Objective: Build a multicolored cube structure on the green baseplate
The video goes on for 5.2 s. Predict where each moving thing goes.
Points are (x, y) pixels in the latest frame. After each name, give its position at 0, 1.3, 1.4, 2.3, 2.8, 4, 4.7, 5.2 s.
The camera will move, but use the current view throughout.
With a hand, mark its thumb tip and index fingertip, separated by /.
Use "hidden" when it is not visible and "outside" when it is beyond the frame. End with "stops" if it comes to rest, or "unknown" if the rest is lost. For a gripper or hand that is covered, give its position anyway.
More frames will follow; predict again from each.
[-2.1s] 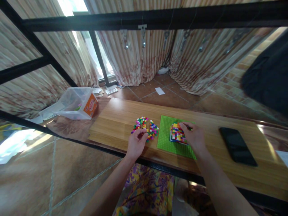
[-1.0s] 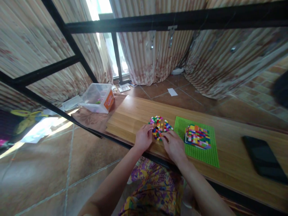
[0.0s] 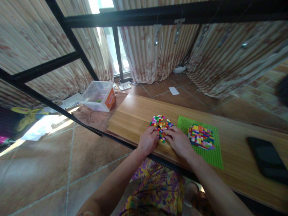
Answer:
left hand: (159, 135)/(160, 136) (153, 133)/(156, 134) (154, 133)/(156, 134) (146, 130)/(148, 134) (152, 132)/(153, 133) (160, 124)/(159, 130) (161, 126)/(159, 132) (151, 128)/(151, 133)
right hand: (165, 135)/(162, 133) (165, 130)/(161, 128) (164, 129)/(160, 128) (163, 127)/(159, 125) (167, 123)/(167, 122) (163, 128)/(160, 121) (167, 125)/(165, 126) (166, 123)/(163, 121)

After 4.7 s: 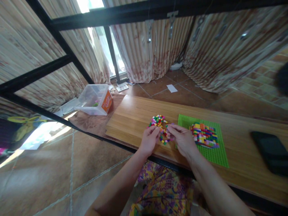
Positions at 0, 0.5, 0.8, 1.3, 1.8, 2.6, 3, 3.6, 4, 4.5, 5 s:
left hand: (161, 128)/(160, 134) (150, 130)/(151, 135) (150, 129)/(152, 134) (156, 128)/(157, 132) (162, 129)/(159, 133) (163, 127)/(160, 132) (162, 118)/(161, 128) (153, 127)/(155, 131) (149, 129)/(150, 133) (151, 130)/(151, 133) (160, 127)/(157, 134)
right hand: (167, 126)/(166, 127) (166, 123)/(163, 122) (163, 124)/(161, 123) (163, 125)/(163, 126) (163, 129)/(161, 131) (162, 128)/(160, 130) (169, 124)/(168, 123) (162, 122)/(158, 123) (159, 124)/(158, 124) (159, 125)/(160, 125) (158, 131)/(156, 132)

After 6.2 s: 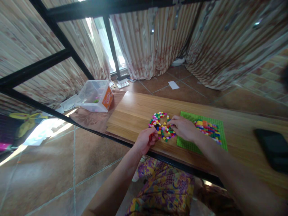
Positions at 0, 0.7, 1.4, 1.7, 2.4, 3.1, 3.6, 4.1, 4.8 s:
handful of small orange bricks: (151, 137) hidden hidden hidden (159, 139) hidden hidden hidden hidden
left hand: (157, 130)/(157, 133) (162, 132)/(160, 136) (170, 137)/(167, 143) (166, 116)/(163, 123) (162, 130)/(164, 136) (169, 143)/(169, 146) (168, 135)/(166, 142) (164, 130)/(164, 136) (160, 134)/(161, 141)
right hand: (171, 126)/(167, 127) (170, 129)/(167, 129) (173, 144)/(171, 144) (179, 142)/(178, 142) (176, 134)/(173, 134) (174, 128)/(172, 128) (169, 138)/(165, 130) (170, 136)/(170, 131) (160, 141)/(157, 139)

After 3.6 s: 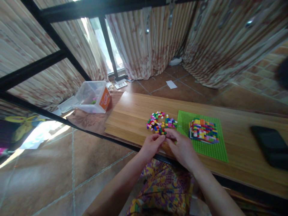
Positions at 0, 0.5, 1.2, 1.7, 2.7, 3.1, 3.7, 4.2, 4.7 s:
left hand: (166, 135)/(164, 142) (162, 129)/(162, 136) (157, 134)/(159, 141) (152, 134)/(152, 137) (155, 135)/(156, 134) (156, 138)/(158, 136) (157, 139)/(158, 134) (158, 134)/(157, 138) (159, 135)/(158, 140)
right hand: (167, 138)/(163, 130) (167, 136)/(168, 130) (158, 141)/(155, 138) (160, 132)/(159, 132) (163, 134)/(162, 131) (162, 135)/(163, 134) (161, 135)/(158, 130) (159, 136)/(159, 130) (162, 131)/(161, 134)

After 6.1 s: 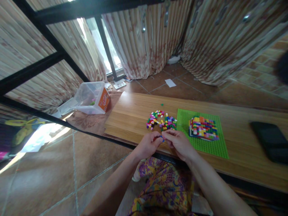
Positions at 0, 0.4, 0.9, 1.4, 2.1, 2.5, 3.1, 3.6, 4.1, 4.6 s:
handful of small orange bricks: hidden hidden hidden hidden hidden hidden (180, 135) (200, 132) (198, 120) (183, 120)
small orange brick: (162, 136) (171, 134) (187, 144) (224, 121) (200, 117) (200, 118) (236, 120) (234, 126) (236, 120) (220, 117)
left hand: (164, 139)/(163, 144) (160, 132)/(159, 138) (158, 125)/(156, 132) (173, 135)/(168, 141) (173, 134)/(168, 142) (173, 133)/(171, 141) (176, 123)/(186, 128) (194, 119)/(208, 124) (197, 109)/(207, 112) (183, 112)/(188, 114)
right hand: (161, 132)/(163, 137) (171, 128)/(171, 133) (189, 144)/(187, 141) (222, 123)/(220, 123) (204, 117)/(199, 115) (204, 118)/(197, 113) (239, 118)/(241, 116) (240, 126)/(239, 126) (238, 122)/(234, 119) (224, 117)/(220, 116)

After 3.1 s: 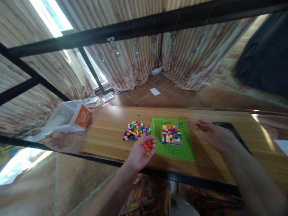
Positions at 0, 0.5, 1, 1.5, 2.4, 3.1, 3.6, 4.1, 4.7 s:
handful of small orange bricks: (148, 145) (163, 141) (159, 130) (152, 130) (151, 130) (152, 131) (151, 131) (153, 129) (156, 129)
small orange brick: (197, 125) (191, 131) (187, 127) (180, 124) (171, 126) stops
left hand: (146, 134)/(153, 138) (158, 129)/(168, 132) (158, 119)/(163, 122) (151, 122)/(155, 124) (151, 122)/(155, 123) (151, 123)/(154, 124) (152, 123)/(155, 124) (148, 119)/(157, 120) (150, 119)/(161, 120)
right hand: (200, 123)/(200, 121) (196, 131)/(197, 130) (187, 128)/(188, 125) (182, 124)/(181, 123) (172, 126)/(171, 125) (173, 124)/(173, 122) (170, 124)/(170, 124) (175, 124)/(174, 122) (162, 130)/(160, 129)

